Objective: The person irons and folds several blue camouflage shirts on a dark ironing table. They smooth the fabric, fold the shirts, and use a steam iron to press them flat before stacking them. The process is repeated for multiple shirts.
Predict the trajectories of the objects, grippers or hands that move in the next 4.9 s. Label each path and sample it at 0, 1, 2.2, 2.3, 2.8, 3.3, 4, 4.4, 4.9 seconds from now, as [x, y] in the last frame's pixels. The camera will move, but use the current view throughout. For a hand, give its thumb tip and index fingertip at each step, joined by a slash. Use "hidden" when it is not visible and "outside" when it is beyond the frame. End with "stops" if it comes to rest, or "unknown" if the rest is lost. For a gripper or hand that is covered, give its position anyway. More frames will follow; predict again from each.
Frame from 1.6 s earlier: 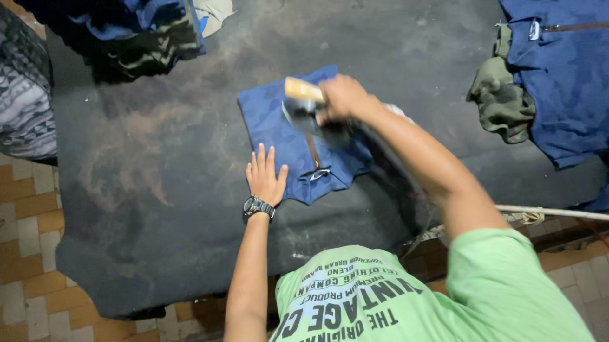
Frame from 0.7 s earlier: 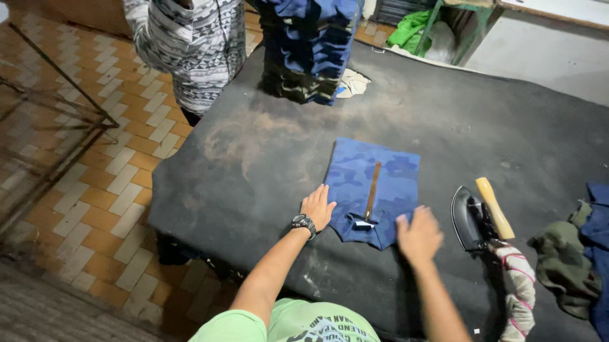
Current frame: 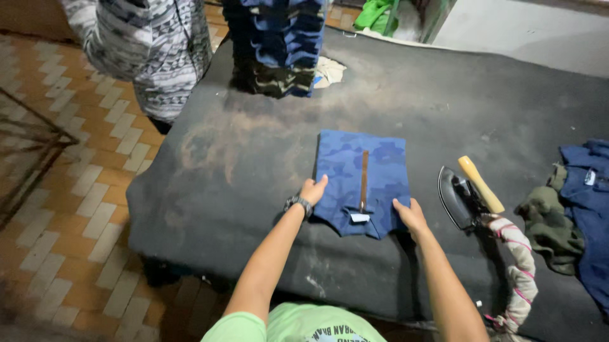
blue camouflage zip shirt: [362, 183] outside hidden hidden hidden hidden hidden hidden hidden
blue camouflage zip shirt: [588, 209] [588, 209] [588, 209] [588, 209] outside [601, 141] [339, 239] [281, 311] [339, 206]
left hand: [329, 175]/[323, 185] outside [340, 232]/[333, 217] [338, 225]/[329, 211] [331, 215]/[321, 209] [333, 203]/[324, 197] [209, 218]/[185, 193] [93, 322]/[78, 297] [145, 88]/[151, 79]
right hand: [396, 197]/[401, 198] outside [447, 235]/[445, 227] [501, 220]/[507, 228] [585, 216]/[602, 224] [560, 167]/[569, 173] [362, 188]/[374, 188] [407, 105]/[422, 110] [484, 80]/[497, 86]

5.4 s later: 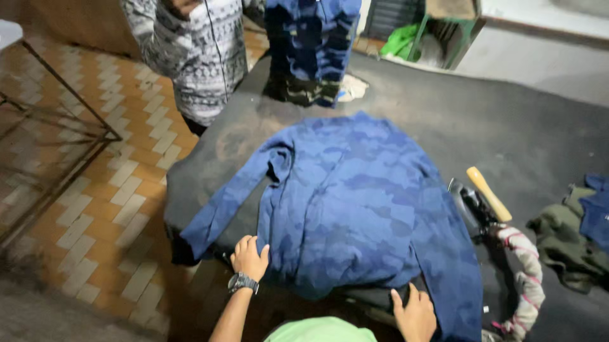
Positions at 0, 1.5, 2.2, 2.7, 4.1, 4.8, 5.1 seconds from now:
blue camouflage zip shirt: [352, 209] [334, 204] [339, 155] [348, 173] [331, 174] [335, 198] [334, 176]
left hand: [267, 245]/[253, 234] [244, 194]/[240, 191] [279, 170]/[267, 173] [277, 164]/[269, 169] [286, 168]/[280, 166] [205, 227]/[188, 221] [166, 136]/[166, 145]
right hand: [394, 291]/[411, 283] [482, 296]/[488, 300] [405, 164]/[401, 155] [434, 180]/[437, 183] [417, 235]/[419, 223] [382, 214]/[397, 203] [360, 206]/[369, 194]

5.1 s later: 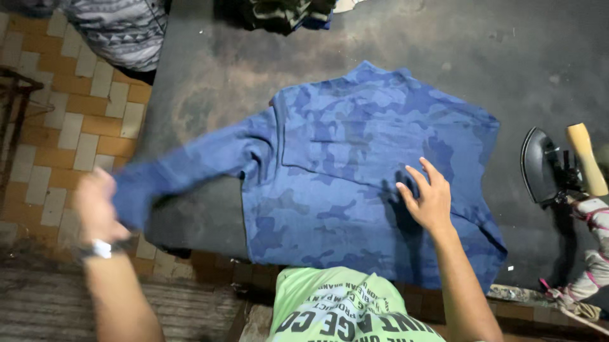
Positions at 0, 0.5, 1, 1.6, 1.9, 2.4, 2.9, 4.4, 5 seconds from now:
blue camouflage zip shirt: [371, 176] [374, 171] [369, 169] [366, 171] [364, 171] [358, 169] [359, 181] [339, 170] [339, 158]
left hand: [103, 162]/[112, 173] [313, 116]/[318, 104] [254, 114]/[252, 108] [267, 216]/[261, 201] [233, 207]/[227, 197] [276, 194]/[267, 162] [490, 178]/[467, 168] [373, 106]/[367, 88] [370, 176]/[364, 161]
right hand: [400, 186]/[410, 168] [463, 158]/[420, 151] [452, 174]/[461, 162] [450, 148]/[461, 152] [450, 148]/[464, 151] [501, 243]/[513, 242] [462, 275]/[460, 274] [425, 176]/[438, 163] [408, 167]/[417, 149]

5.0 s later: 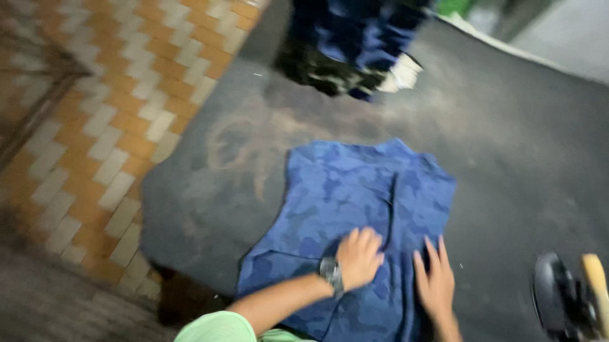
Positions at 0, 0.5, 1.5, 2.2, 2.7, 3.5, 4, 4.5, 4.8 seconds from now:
blue camouflage zip shirt: [352, 233] [339, 248] [338, 261] [360, 260] [379, 262] [377, 240] [382, 240] [388, 252] [384, 262]
left hand: [380, 258]/[377, 242] [352, 284]/[345, 277] [248, 305]/[243, 300] [284, 221]/[267, 213] [375, 233]/[367, 228] [367, 156]/[355, 141] [396, 181]/[387, 159] [386, 187]/[381, 165] [306, 301]/[302, 296]
right hand: [417, 260]/[428, 244] [405, 334]/[408, 335] outside outside outside [414, 233]/[428, 227] [423, 162]/[433, 170] [431, 190]/[447, 184] outside

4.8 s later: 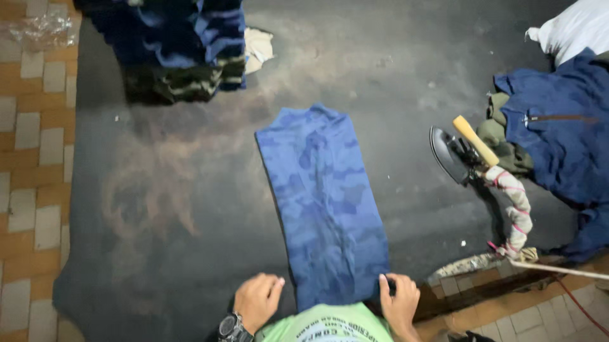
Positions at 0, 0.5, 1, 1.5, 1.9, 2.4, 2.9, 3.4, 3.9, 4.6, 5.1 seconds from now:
blue camouflage zip shirt: [325, 209] [321, 191] [318, 201] [317, 206] [326, 226] [330, 213] [330, 210] [344, 185] [312, 171] [315, 154] [315, 162]
left hand: [282, 280]/[277, 278] [297, 291]/[283, 289] [290, 286]/[283, 288] [298, 302]/[293, 304] [323, 334]/[308, 323] [302, 281]/[304, 281] [301, 315]/[301, 312] [294, 241]/[293, 235] [266, 153]/[264, 144] [276, 198]/[275, 202] [278, 203]/[264, 201]
right hand: [381, 278]/[388, 277] [353, 283]/[358, 278] [351, 284]/[353, 281] [367, 276]/[366, 278] [365, 312]/[368, 296] [388, 258]/[376, 267] [382, 294]/[376, 290] [429, 217]/[423, 213] [340, 136]/[338, 128] [364, 178]/[364, 184] [358, 177]/[363, 178]

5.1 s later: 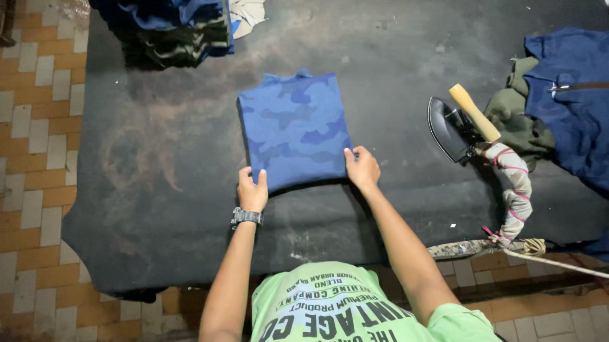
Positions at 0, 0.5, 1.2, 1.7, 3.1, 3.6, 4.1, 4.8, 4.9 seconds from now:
steam iron with wooden handle: [458, 126] [458, 126] [458, 126] [451, 128] [265, 139] [334, 190] [460, 158] [465, 154] [465, 154]
blue camouflage zip shirt: [295, 132] [304, 150] [305, 142] [303, 148] [306, 166] [306, 166] [306, 166] [313, 106] [308, 118]
left hand: [262, 171]/[251, 168] [267, 157]/[256, 160] [254, 120]/[246, 119] [272, 178]/[269, 176] [281, 213]/[268, 203] [248, 213]/[235, 204] [261, 170]/[249, 165] [245, 156]/[238, 147] [242, 180]/[241, 165]
right hand: [347, 149]/[355, 152] [347, 149]/[359, 148] [346, 99]/[352, 99] [459, 125]/[475, 119] [267, 139]/[266, 115] [342, 195]/[347, 174] [416, 140]/[436, 121] [381, 109]/[388, 98] [384, 141]/[387, 130]

